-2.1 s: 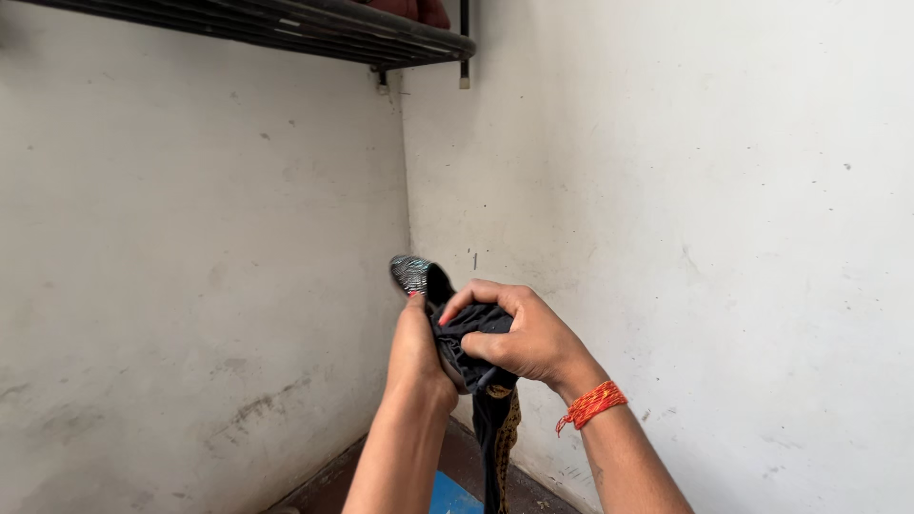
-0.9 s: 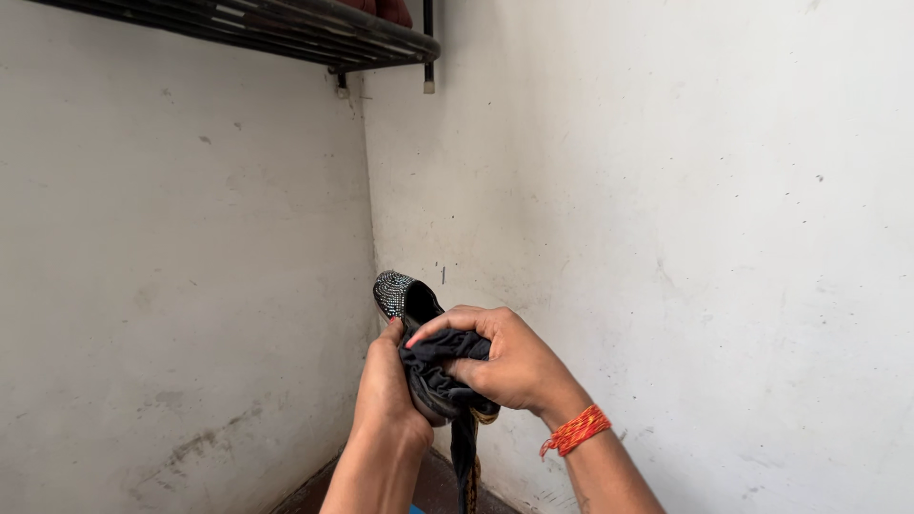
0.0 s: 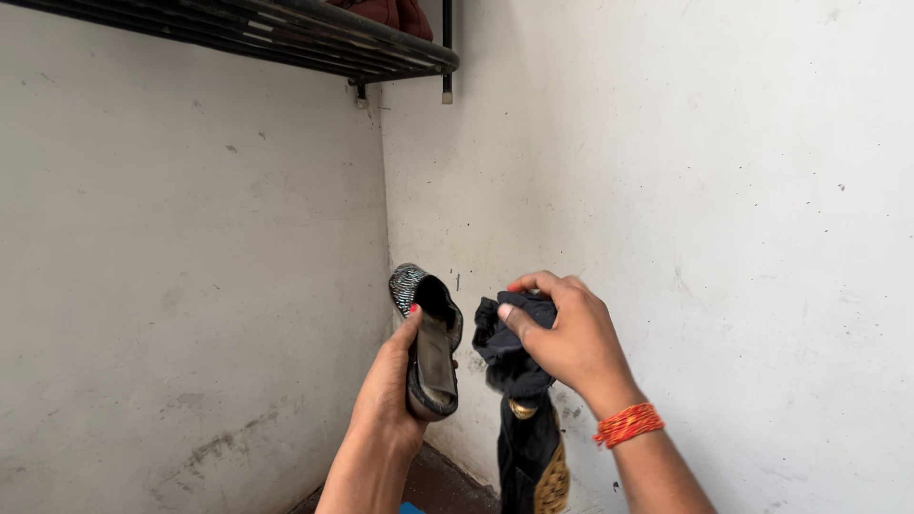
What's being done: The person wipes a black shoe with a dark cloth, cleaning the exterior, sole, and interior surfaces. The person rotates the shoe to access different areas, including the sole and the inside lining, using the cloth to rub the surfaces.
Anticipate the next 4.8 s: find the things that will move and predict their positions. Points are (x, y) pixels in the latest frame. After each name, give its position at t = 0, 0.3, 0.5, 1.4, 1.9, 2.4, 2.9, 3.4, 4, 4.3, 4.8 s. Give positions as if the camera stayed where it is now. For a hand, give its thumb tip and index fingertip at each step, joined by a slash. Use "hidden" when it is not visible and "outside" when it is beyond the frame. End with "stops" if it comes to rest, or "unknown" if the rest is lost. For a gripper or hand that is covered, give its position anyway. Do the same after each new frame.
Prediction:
black rhinestone slip-on shoe: (430, 340) (454, 335) (458, 341) (455, 333) (475, 342) (454, 347) (428, 351) (431, 334) (499, 351) (435, 334) (410, 333)
dark cloth with gold trim: (520, 378) (521, 392) (530, 402) (533, 406) (541, 431) (518, 387) (576, 368) (596, 409) (562, 377) (532, 399) (499, 392)
left hand: (412, 312)/(437, 332) (445, 307)/(466, 325) (454, 312)/(473, 333) (480, 353)/(482, 338) (489, 366)/(495, 359) (448, 333)/(475, 341) (468, 360)/(448, 356) (469, 374)/(440, 340) (542, 370)/(515, 351) (480, 343)/(452, 328) (458, 331)/(426, 319)
right hand: (503, 310)/(514, 291) (508, 296)/(517, 305) (513, 296)/(519, 308) (508, 346)/(467, 282) (488, 346)/(489, 318) (522, 363)/(521, 358) (570, 304)/(580, 284) (567, 361)/(546, 344) (561, 301)/(566, 279) (497, 331)/(507, 314) (488, 379)/(489, 319)

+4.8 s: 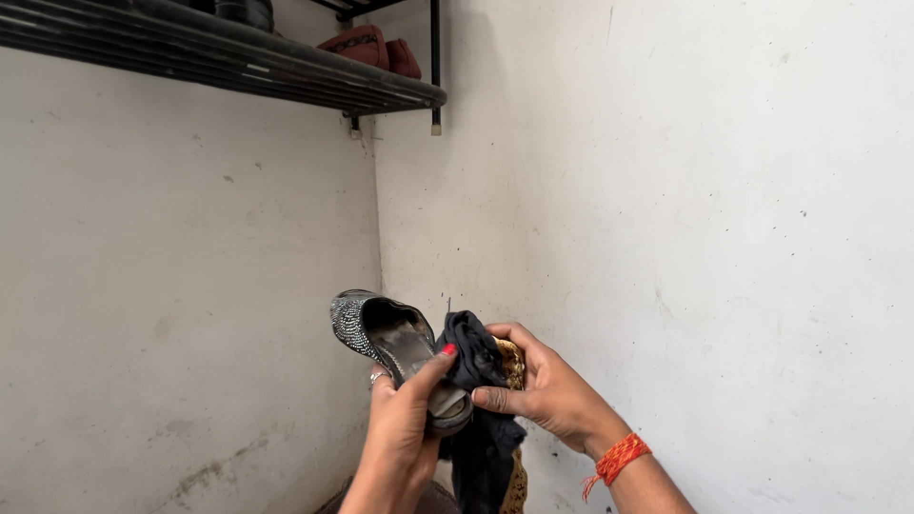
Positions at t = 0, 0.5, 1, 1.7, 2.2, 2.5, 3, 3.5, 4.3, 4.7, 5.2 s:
black rhinestone slip-on shoe: (400, 353) (417, 346) (418, 332) (383, 339) (407, 337) (381, 350) (382, 340) (432, 338) (441, 325) (438, 335) (349, 364)
dark cloth with gold trim: (483, 407) (500, 403) (470, 429) (484, 411) (464, 427) (454, 437) (460, 418) (482, 417) (483, 410) (486, 412) (441, 448)
left hand: (444, 350)/(416, 340) (379, 336)/(440, 358) (398, 348)/(433, 351) (353, 326)/(392, 336) (393, 339)/(416, 341) (364, 347)/(387, 348) (367, 336)/(408, 334) (420, 343)/(417, 317) (428, 341)/(414, 339) (424, 343)/(404, 336) (332, 373)/(336, 388)
right hand: (472, 395)/(474, 339) (486, 366)/(475, 320) (459, 389)/(423, 353) (501, 374)/(443, 346) (475, 389)/(414, 362) (479, 405)/(407, 393) (468, 382)/(412, 357) (499, 380)/(436, 347) (496, 361)/(451, 332) (492, 351)/(451, 312) (456, 405)/(391, 401)

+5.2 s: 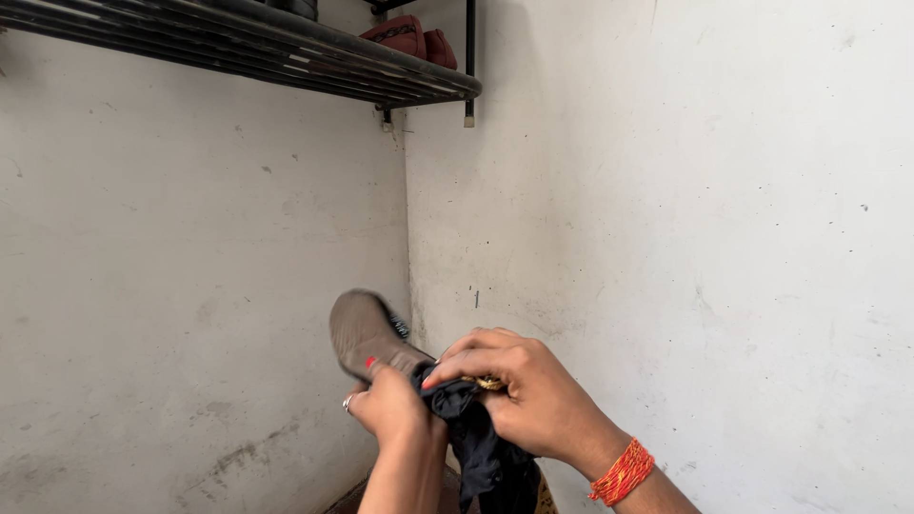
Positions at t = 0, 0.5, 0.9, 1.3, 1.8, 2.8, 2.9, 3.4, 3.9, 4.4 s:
black rhinestone slip-on shoe: (386, 353) (434, 333) (499, 334) (516, 331) (469, 304) (531, 330) (535, 333) (510, 336) (478, 322) (529, 341)
dark cloth with gold trim: (483, 440) (513, 422) (556, 407) (579, 386) (529, 414) (595, 392) (599, 392) (578, 406) (537, 426) (602, 399)
left hand: (370, 360)/(372, 376) (427, 338)/(415, 355) (496, 336)/(467, 341) (536, 337)/(488, 335) (503, 339)/(479, 319) (519, 388)/(503, 304) (515, 393)/(510, 306) (506, 387)/(482, 310) (488, 363)/(444, 302) (504, 396)/(510, 315)
right hand: (497, 397)/(433, 390) (523, 370)/(464, 351) (562, 331)/(519, 308) (573, 317)/(562, 276) (503, 350)/(464, 332) (612, 311)/(567, 267) (616, 311)/(576, 263) (568, 321)/(522, 298) (511, 343)/(469, 343) (603, 312)/(561, 283)

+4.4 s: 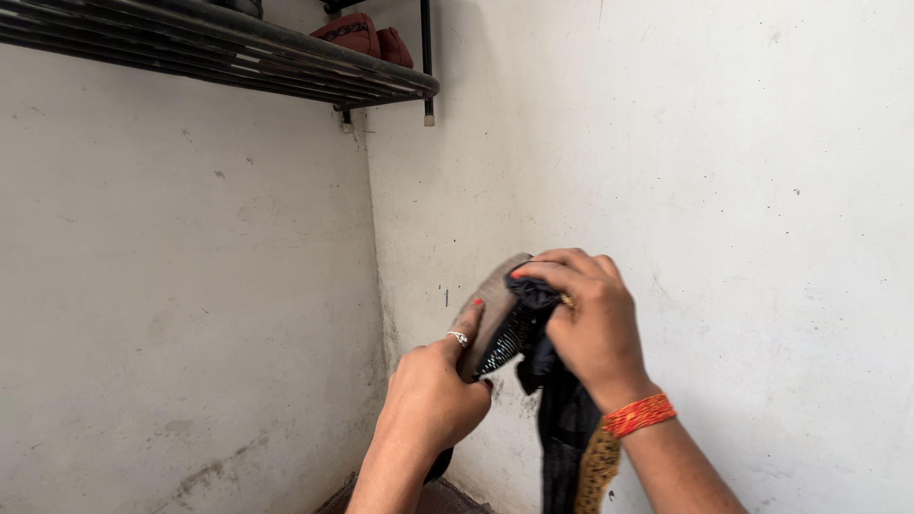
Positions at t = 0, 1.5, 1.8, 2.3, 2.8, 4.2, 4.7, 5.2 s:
black rhinestone slip-on shoe: (490, 336) (470, 338) (440, 334) (462, 339) (507, 347) (500, 351) (446, 347) (484, 346)
dark cloth with gold trim: (563, 388) (551, 398) (520, 419) (529, 397) (580, 382) (568, 397) (530, 416) (552, 386)
left hand: (466, 392)/(470, 311) (465, 396)/(448, 313) (458, 383)/(420, 309) (456, 385)/(435, 323) (485, 399)/(491, 322) (511, 375)/(507, 354) (440, 359)/(434, 342) (477, 364)/(459, 325)
right hand: (561, 303)/(519, 276) (545, 320)/(504, 308) (485, 340)/(447, 349) (505, 310)/(474, 303) (596, 304)/(551, 267) (577, 313)/(542, 277) (493, 326)/(457, 331) (560, 301)/(514, 273)

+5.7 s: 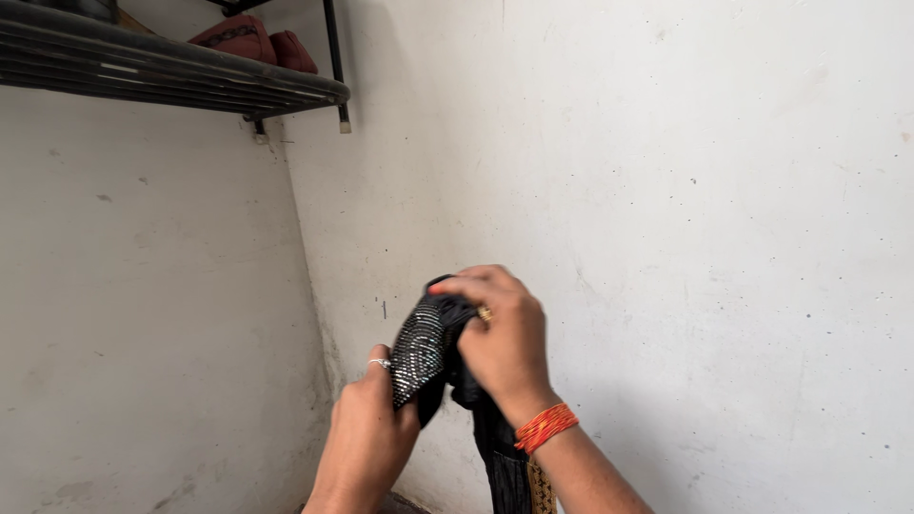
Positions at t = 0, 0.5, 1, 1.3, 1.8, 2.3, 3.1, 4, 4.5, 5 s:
black rhinestone slip-on shoe: (417, 371) (380, 381) (415, 375) (418, 378) (375, 391) (408, 386) (377, 393) (390, 388) (378, 395) (395, 379)
dark cloth with gold trim: (488, 407) (450, 450) (495, 406) (502, 401) (443, 466) (490, 410) (440, 459) (445, 390) (449, 448) (473, 392)
left hand: (404, 392)/(390, 360) (374, 399)/(349, 346) (375, 405)/(387, 360) (376, 407)/(391, 358) (348, 403)/(347, 375) (365, 411)/(383, 362) (345, 405)/(346, 396) (372, 403)/(369, 355) (356, 411)/(359, 355) (378, 393)/(367, 339)
right hand: (477, 316)/(434, 291) (390, 364)/(366, 372) (500, 317)/(461, 300) (509, 326)/(469, 297) (398, 364)/(363, 359) (500, 328)/(461, 306) (390, 369)/(354, 364) (459, 344)/(414, 319) (420, 333)/(393, 318) (479, 320)/(444, 271)

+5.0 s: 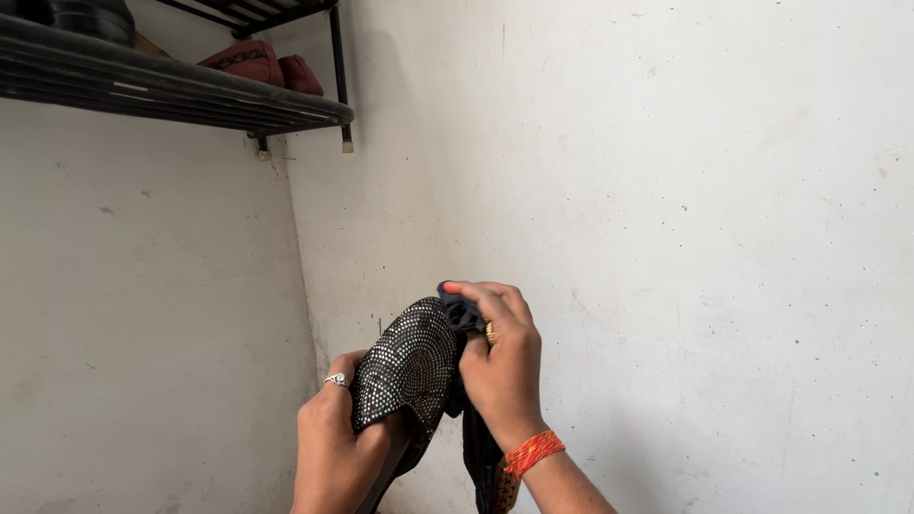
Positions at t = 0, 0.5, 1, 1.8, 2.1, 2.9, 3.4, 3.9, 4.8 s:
black rhinestone slip-on shoe: (397, 393) (379, 390) (336, 399) (366, 413) (388, 420) (344, 429) (387, 422) (378, 413) (370, 414)
dark cloth with gold trim: (474, 407) (455, 430) (409, 440) (430, 446) (459, 430) (422, 447) (455, 440) (442, 451) (434, 460)
left hand: (380, 406)/(371, 352) (350, 399)/(349, 365) (299, 394)/(297, 366) (352, 410)/(347, 387) (366, 421)/(372, 389) (305, 401)/(295, 397) (366, 419)/(355, 387) (365, 406)/(352, 370) (355, 413)/(343, 382)
right hand: (481, 337)/(448, 289) (456, 353)/(416, 299) (418, 389)/(363, 357) (435, 382)/(387, 351) (461, 368)/(420, 331) (419, 410)/(365, 396) (455, 376)/(416, 343) (436, 382)/(388, 363) (418, 398)/(367, 380)

